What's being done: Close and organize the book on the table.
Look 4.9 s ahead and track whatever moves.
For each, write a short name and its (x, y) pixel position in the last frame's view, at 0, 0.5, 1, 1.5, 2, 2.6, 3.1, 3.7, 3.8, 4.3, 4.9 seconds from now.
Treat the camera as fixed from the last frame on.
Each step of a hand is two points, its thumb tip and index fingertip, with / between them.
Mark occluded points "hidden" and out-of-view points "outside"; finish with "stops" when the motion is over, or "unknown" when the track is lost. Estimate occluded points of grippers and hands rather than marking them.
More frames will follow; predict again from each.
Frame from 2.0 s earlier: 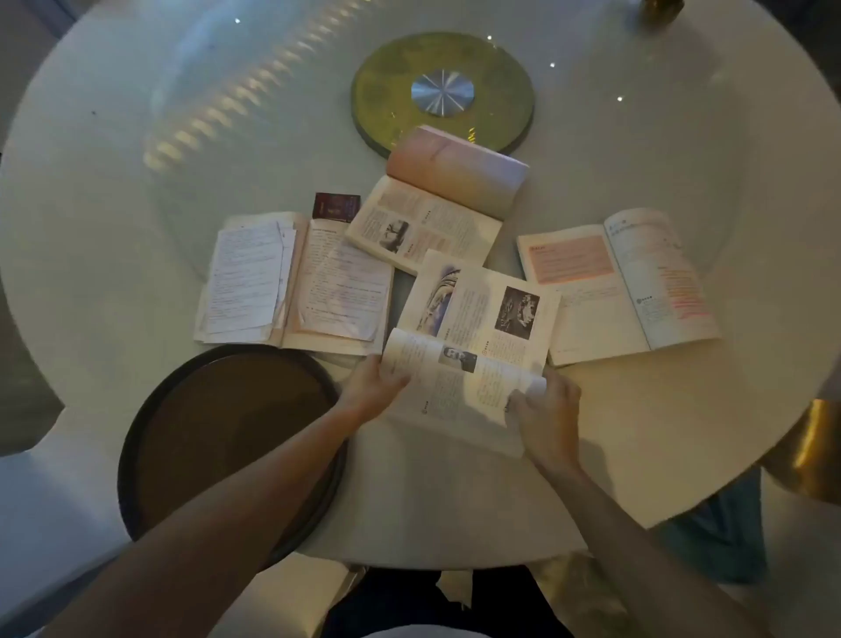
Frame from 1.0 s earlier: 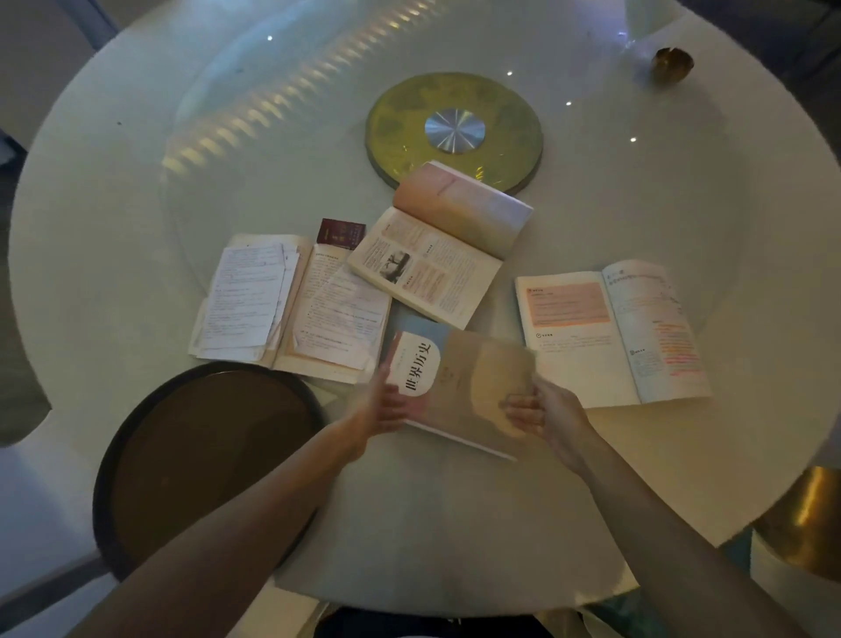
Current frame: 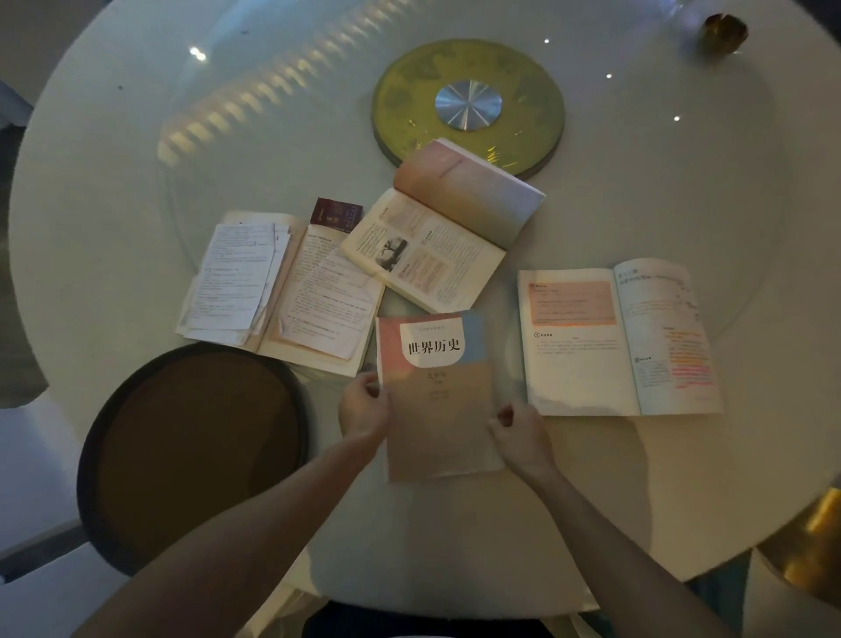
Chinese history book with horses on cover: (620, 341) (620, 341) (616, 344) (576, 337) (586, 333) (597, 312) (646, 347) (553, 356) (510, 361) (430, 393) (434, 392)
left hand: (387, 383)/(381, 378) (477, 366)/(459, 350) (556, 366)/(539, 373) (544, 347)/(554, 368) (572, 350)/(581, 363) (540, 370)/(541, 386) (592, 368)/(576, 379) (513, 378)/(513, 361) (479, 384)/(476, 364) (397, 419)/(383, 400) (333, 358)/(327, 350)
right hand: (492, 424)/(498, 425) (564, 405)/(565, 414) (693, 400)/(680, 396) (610, 426)/(605, 397) (596, 417)/(593, 380) (614, 376)/(610, 376) (650, 426)/(651, 391) (600, 394)/(590, 386) (563, 395)/(558, 391) (478, 421)/(480, 410) (438, 357)/(454, 342)

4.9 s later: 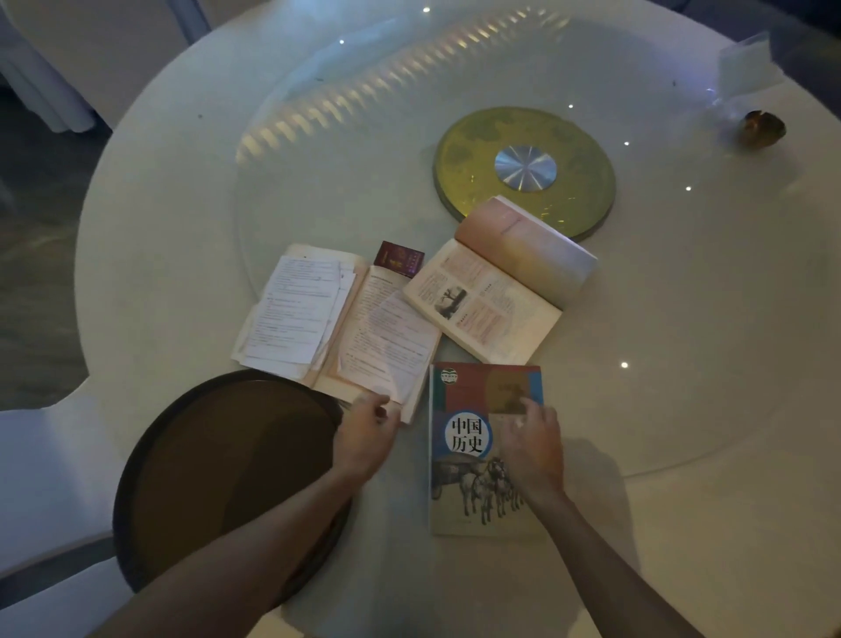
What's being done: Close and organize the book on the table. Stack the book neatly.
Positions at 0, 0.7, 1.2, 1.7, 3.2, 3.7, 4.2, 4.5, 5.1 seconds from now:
world history book with ship on cover: (339, 329) (346, 332) (318, 347) (293, 366) (276, 402) (331, 409) (430, 381) (514, 407) (501, 392)
left hand: (393, 403)/(384, 393) (275, 320)/(245, 311) (242, 357)/(244, 342) (211, 382)/(217, 365) (267, 392)/(279, 402) (273, 425)/(262, 421) (396, 412)/(398, 384) (460, 422)/(475, 393) (471, 403)/(469, 386)
right hand: (499, 415)/(512, 400) (426, 343)/(439, 339) (391, 351)/(405, 354) (377, 393)/(393, 405) (279, 408)/(282, 393) (349, 415)/(345, 406) (479, 413)/(467, 393) (545, 434)/(532, 398) (542, 397)/(528, 392)

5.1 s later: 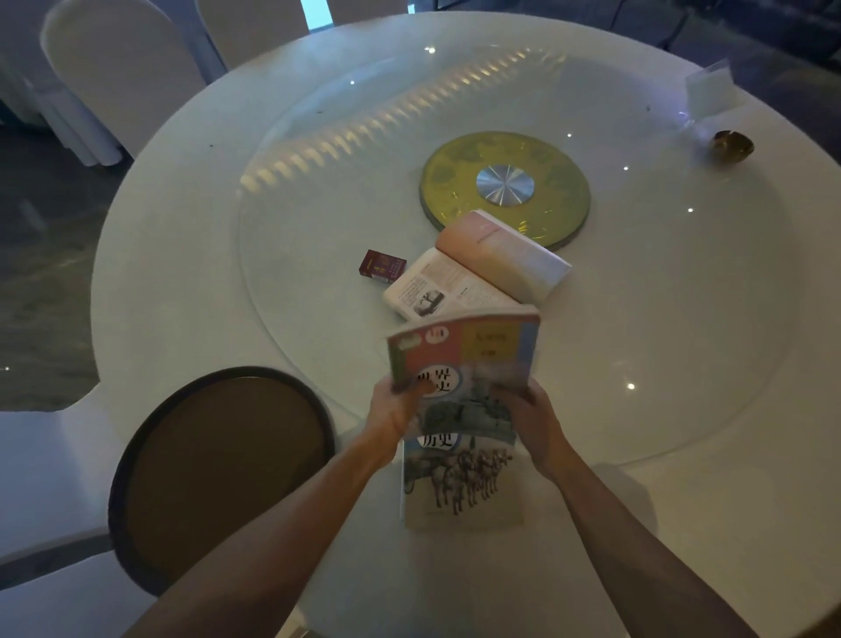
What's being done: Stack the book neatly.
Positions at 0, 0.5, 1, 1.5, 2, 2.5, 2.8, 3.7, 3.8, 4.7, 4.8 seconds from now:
world history book with ship on cover: (464, 379) (468, 448) (458, 446) (459, 435) (459, 432) (466, 427) stops
Chinese history book with yellow illustrated cover: (478, 274) (478, 274) (478, 274) (478, 274) (478, 274) (478, 282) (478, 285) (572, 328) (577, 349) (594, 430) (593, 431)
left hand: (433, 386)/(432, 372) (425, 434)/(421, 423) (422, 450)/(415, 427) (414, 406)/(412, 393) (412, 405)/(415, 390) (406, 300)/(380, 293) (413, 294)/(408, 298) (510, 329)/(501, 307) (516, 340)/(509, 316) (562, 431)/(547, 432) (560, 433)/(550, 436)
right hand: (493, 378)/(483, 374) (498, 441)/(491, 445) (502, 443)/(507, 428) (495, 398)/(491, 373) (498, 391)/(492, 372) (519, 341)/(514, 347) (517, 329)/(510, 334) (632, 378)/(628, 369) (641, 401)/(629, 392) (634, 487)/(632, 518) (654, 487)/(658, 513)

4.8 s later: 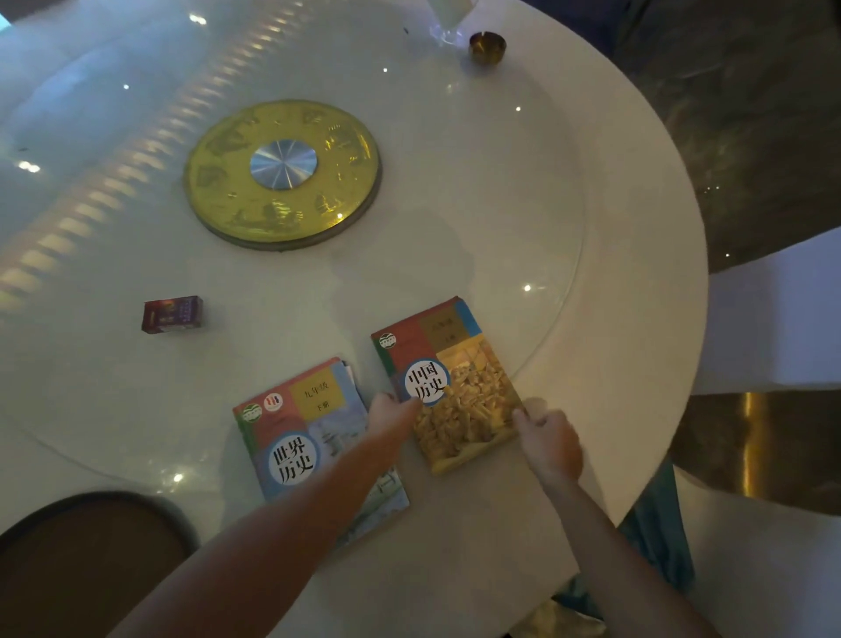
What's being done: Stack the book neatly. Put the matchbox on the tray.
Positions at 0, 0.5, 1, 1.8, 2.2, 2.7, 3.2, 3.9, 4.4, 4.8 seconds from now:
Chinese history book with yellow illustrated cover: (449, 384) (462, 398) (381, 418) (326, 462) (321, 464) (316, 435) (305, 390) (298, 395) stops
small dark red matchbox: (172, 314) (172, 314) (172, 314) (172, 314) (172, 314) (172, 314) (172, 314) (172, 314) (166, 323) (153, 380)
left hand: (415, 405)/(409, 412) (410, 400)/(408, 403) (318, 430)/(320, 428) (274, 496)/(267, 475) (268, 500)/(261, 477) (264, 458)/(264, 437) (257, 419)/(263, 399) (151, 345)/(155, 344) (161, 343)/(156, 335) (117, 394)/(124, 385)
right hand: (511, 412)/(525, 431) (498, 414)/(494, 419) (418, 414)/(411, 403) (368, 458)/(366, 437) (369, 455)/(370, 445) (366, 426)/(361, 418) (349, 390)/(355, 395) (220, 313)/(214, 293) (175, 321)/(178, 325) (146, 385)/(136, 388)

